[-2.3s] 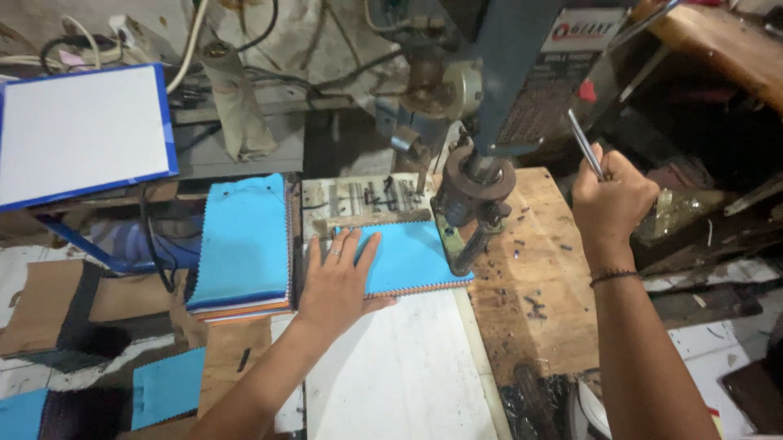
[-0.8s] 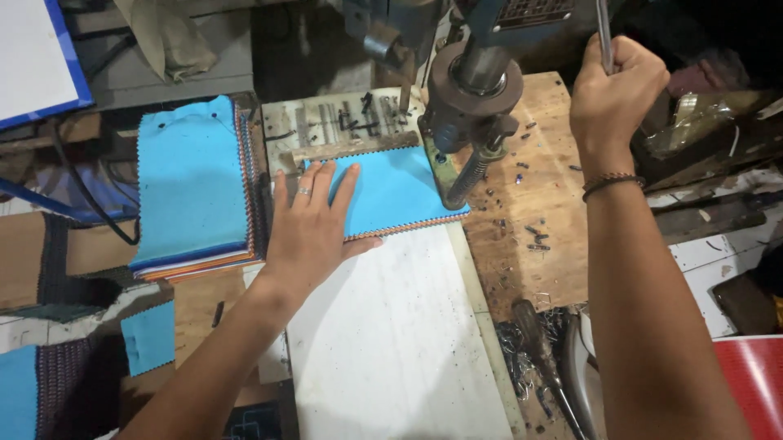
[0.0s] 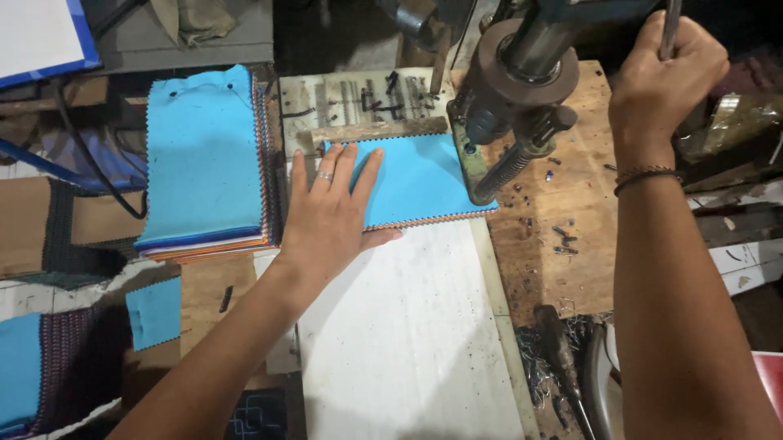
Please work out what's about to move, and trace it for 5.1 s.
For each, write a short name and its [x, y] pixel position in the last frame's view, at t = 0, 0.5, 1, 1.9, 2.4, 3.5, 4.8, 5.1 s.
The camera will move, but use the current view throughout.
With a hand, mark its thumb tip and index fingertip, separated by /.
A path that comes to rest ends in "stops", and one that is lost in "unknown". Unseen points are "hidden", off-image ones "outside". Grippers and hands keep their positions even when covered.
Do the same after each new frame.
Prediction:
fabric swatch stack with blue and green faces: [406, 181] [404, 181] [405, 181] [407, 182] [408, 183] [412, 184] [401, 305] [419, 423]
drill press feed handle with red knobs: [670, 29] [674, 31] [673, 24] [648, 8] outside [676, 33] stops
left hand: [400, 235]/[377, 150] [400, 235]/[376, 149] [401, 235]/[376, 149] [397, 236]/[375, 152] [390, 234]/[370, 152] [349, 224]/[363, 191] [379, 385]/[378, 334] [419, 388]/[387, 333]
right hand: [666, 7]/[660, 75] [668, 7]/[658, 66] [663, 10]/[649, 60] [648, 14]/[643, 67] outside [419, 225]/[406, 208] [405, 369]/[401, 339] outside/[441, 435]

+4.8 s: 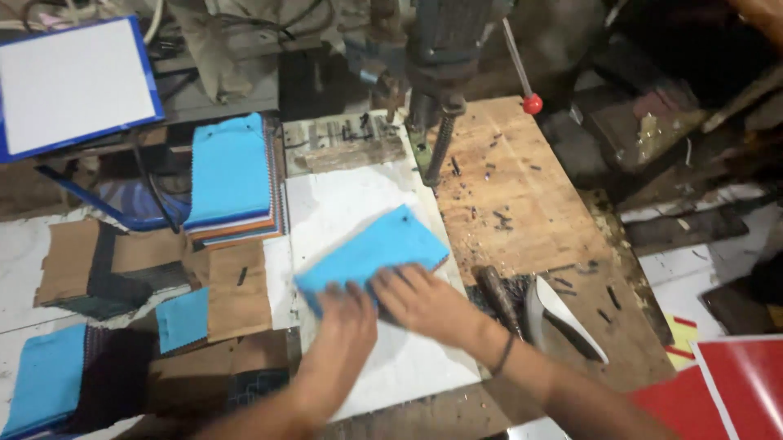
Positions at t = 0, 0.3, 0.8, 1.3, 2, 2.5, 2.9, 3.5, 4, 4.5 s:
fabric swatch stack with blue and green faces: [373, 259] [385, 328] [383, 337] [384, 341] [377, 344] [383, 342] [383, 339] [383, 340] [386, 339] [406, 317]
screwdriver with dark brown handle: [505, 310] [505, 310] [513, 313] [506, 327] [434, 306] [522, 298] [501, 321] stops
left hand: [361, 323]/[359, 287] [382, 299]/[363, 276] [414, 289]/[376, 275] [412, 275]/[399, 259] [413, 279]/[401, 260] [412, 275]/[399, 258] [411, 276]/[398, 258] [413, 293]/[397, 247] [416, 292]/[394, 249] [380, 342]/[356, 307]
right hand: [379, 306]/[371, 276] [440, 351]/[399, 330] [488, 294]/[494, 259] [523, 371]/[554, 329] [443, 337]/[447, 303] [511, 295]/[512, 279] [422, 257]/[422, 233] [400, 284]/[399, 256] [406, 284]/[400, 245] [441, 280]/[430, 231]

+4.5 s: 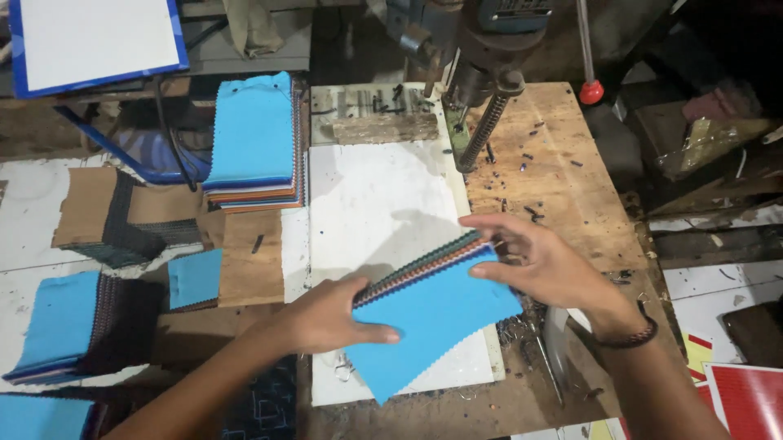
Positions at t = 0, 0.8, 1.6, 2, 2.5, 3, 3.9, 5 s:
fabric swatch stack with blue and green faces: [428, 312] [409, 295] [406, 298] [406, 297] [407, 293] [407, 295] [402, 301] [414, 171]
left hand: [399, 335]/[374, 293] [349, 378]/[347, 334] [347, 365]/[335, 328] [343, 259]/[317, 287] [354, 275]/[323, 285] [365, 277]/[329, 272] [346, 276]/[311, 242] [360, 147]/[333, 122]
right hand: [473, 278]/[464, 223] [509, 334]/[502, 311] [482, 342]/[470, 318] [458, 280]/[482, 269] [452, 283]/[484, 270] [453, 282]/[485, 267] [450, 292]/[473, 275] [474, 157]/[477, 155]

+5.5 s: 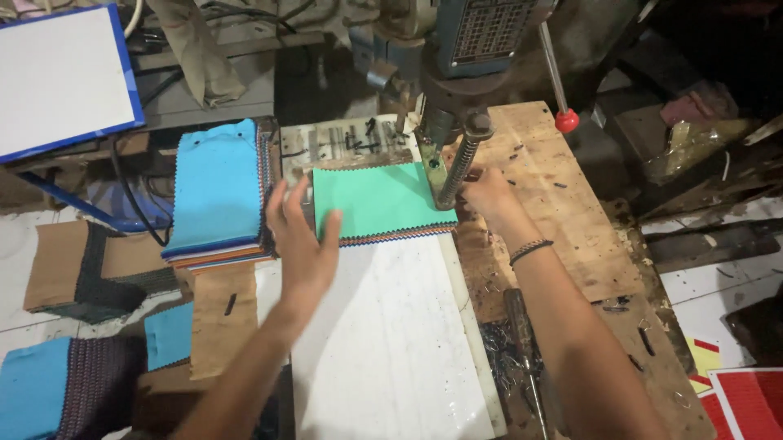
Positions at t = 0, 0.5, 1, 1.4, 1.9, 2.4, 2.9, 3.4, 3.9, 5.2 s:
drill press feed handle with red knobs: [554, 71] [554, 71] [554, 71] [554, 71] [554, 71] outside outside outside outside [641, 11]
left hand: [333, 212]/[303, 182] [343, 249]/[325, 214] [350, 249]/[326, 208] [385, 248]/[359, 188] stops
right hand: [443, 185]/[450, 177] [452, 181]/[452, 179] [447, 177]/[451, 185] [451, 176]/[452, 183] [466, 176]/[468, 174] outside outside outside outside outside/[735, 6]

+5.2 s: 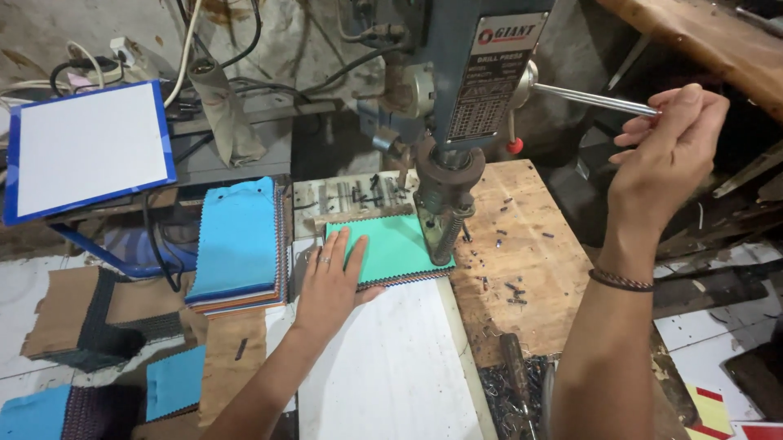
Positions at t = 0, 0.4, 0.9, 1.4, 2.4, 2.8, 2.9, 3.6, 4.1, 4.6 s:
drill press feed handle with red knobs: [597, 100] [595, 105] [595, 110] [590, 89] [556, 109] [554, 113] [553, 113] [552, 117] stops
right hand: [699, 93]/[663, 104] [690, 105]/[656, 112] [680, 114]/[646, 127] [580, 75]/[619, 148] [571, 110]/[629, 153] [569, 116]/[609, 170] [569, 116]/[601, 170] [569, 121]/[597, 172] [564, 126]/[589, 177] [562, 128]/[575, 178]

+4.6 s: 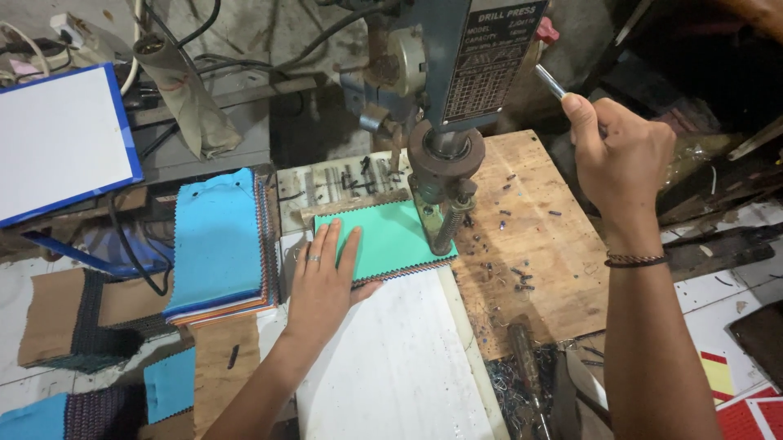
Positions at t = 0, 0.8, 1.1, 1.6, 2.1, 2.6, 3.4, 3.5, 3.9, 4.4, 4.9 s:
drill press feed handle with red knobs: [554, 86] [558, 100] [555, 101] [549, 102] [545, 103] [542, 102] [538, 103] [538, 101] [539, 102] [541, 105] [541, 109]
right hand: [572, 95]/[587, 153] [601, 92]/[565, 146] [592, 91]/[558, 146] [583, 98]/[545, 146] [577, 99]/[542, 147] [574, 98]/[540, 149] [572, 99]/[537, 147] [572, 99]/[537, 148] [570, 99]/[544, 147] [566, 99]/[541, 142] [562, 96]/[545, 140]

